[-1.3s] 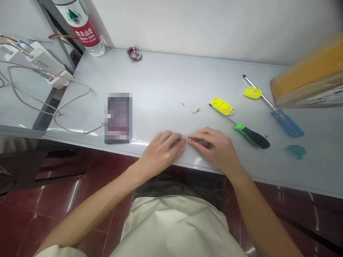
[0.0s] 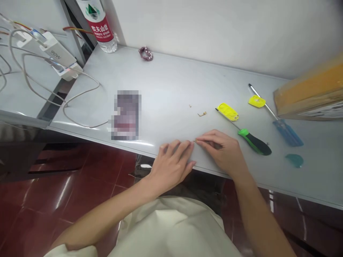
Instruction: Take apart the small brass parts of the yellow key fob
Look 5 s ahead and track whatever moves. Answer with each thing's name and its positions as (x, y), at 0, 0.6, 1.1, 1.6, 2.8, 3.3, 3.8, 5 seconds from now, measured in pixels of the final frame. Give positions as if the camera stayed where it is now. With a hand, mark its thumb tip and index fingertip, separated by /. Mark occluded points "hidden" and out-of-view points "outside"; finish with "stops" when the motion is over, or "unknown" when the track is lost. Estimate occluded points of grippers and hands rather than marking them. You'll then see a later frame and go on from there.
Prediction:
left hand: (193, 162)/(193, 144) (194, 163)/(194, 145) (194, 162)/(194, 145) (194, 162)/(194, 145) (194, 162)/(194, 145) (193, 162)/(196, 147) (192, 160)/(196, 146) (187, 153)/(190, 143)
right hand: (199, 141)/(197, 141) (199, 142)/(197, 142) (199, 144)/(197, 142) (199, 144)/(198, 142) (201, 144)/(199, 144) (201, 144)/(198, 144) (201, 144)/(199, 144) (215, 134)/(214, 135)

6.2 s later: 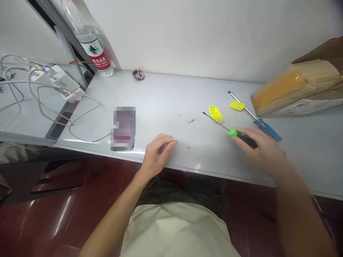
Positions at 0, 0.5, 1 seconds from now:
green and black screwdriver: (236, 134) (231, 154) (230, 154)
left hand: (173, 144)/(177, 145) (176, 149)/(180, 148) (177, 150)/(182, 149)
right hand: (232, 139)/(231, 132) (232, 160)/(222, 152) (233, 162)/(222, 153)

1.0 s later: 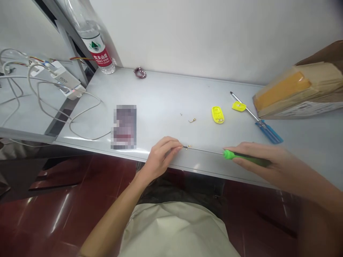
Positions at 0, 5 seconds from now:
left hand: (179, 150)/(184, 148) (189, 146)/(190, 146)

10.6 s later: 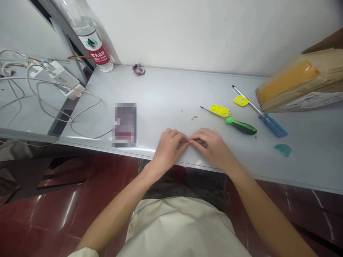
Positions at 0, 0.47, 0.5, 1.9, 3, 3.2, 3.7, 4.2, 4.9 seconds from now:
left hand: (187, 143)/(186, 142) (185, 143)/(184, 145) (184, 143)/(184, 146) (177, 167)/(182, 152) (184, 145)/(186, 144) (187, 145)/(190, 145) (184, 142)/(187, 144) (183, 142)/(187, 143) (173, 136)/(179, 137)
right hand: (191, 142)/(190, 143) (192, 142)/(191, 143) (192, 143)/(191, 143) (195, 145)/(195, 146) stops

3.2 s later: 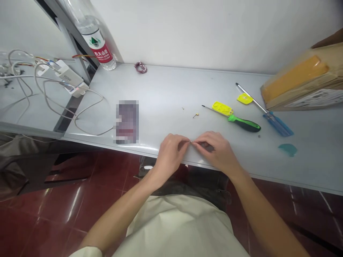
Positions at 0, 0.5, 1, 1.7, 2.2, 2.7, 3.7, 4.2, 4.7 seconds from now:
left hand: (187, 143)/(190, 142) (185, 140)/(188, 142) (184, 140)/(188, 141) (173, 134)/(180, 135) (168, 134)/(175, 136) (185, 140)/(189, 142) (187, 141)/(190, 141) (190, 140)/(192, 141) (188, 139)/(189, 140)
right hand: (195, 145)/(196, 145) (194, 144)/(195, 146) (194, 144)/(196, 146) (195, 144)/(197, 146) (195, 144)/(196, 146) (195, 145)/(196, 147) (194, 145)/(195, 146) (205, 139)/(204, 138) (195, 140)/(192, 139)

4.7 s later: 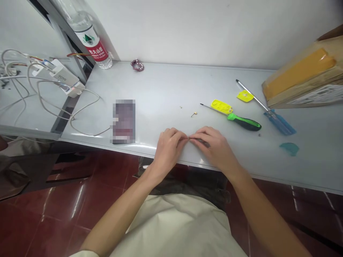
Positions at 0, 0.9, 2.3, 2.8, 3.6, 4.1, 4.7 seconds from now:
left hand: (187, 139)/(187, 140) (188, 168)/(186, 144) (186, 164)/(187, 144) (186, 163)/(187, 144) (181, 153)/(182, 141) (192, 154)/(197, 150) (185, 148)/(192, 144)
right hand: (193, 140)/(190, 139) (194, 141)/(191, 139) (194, 140)/(191, 138) (193, 141)/(191, 138) (198, 134)/(198, 136) (197, 151)/(196, 156) (207, 141)/(204, 144)

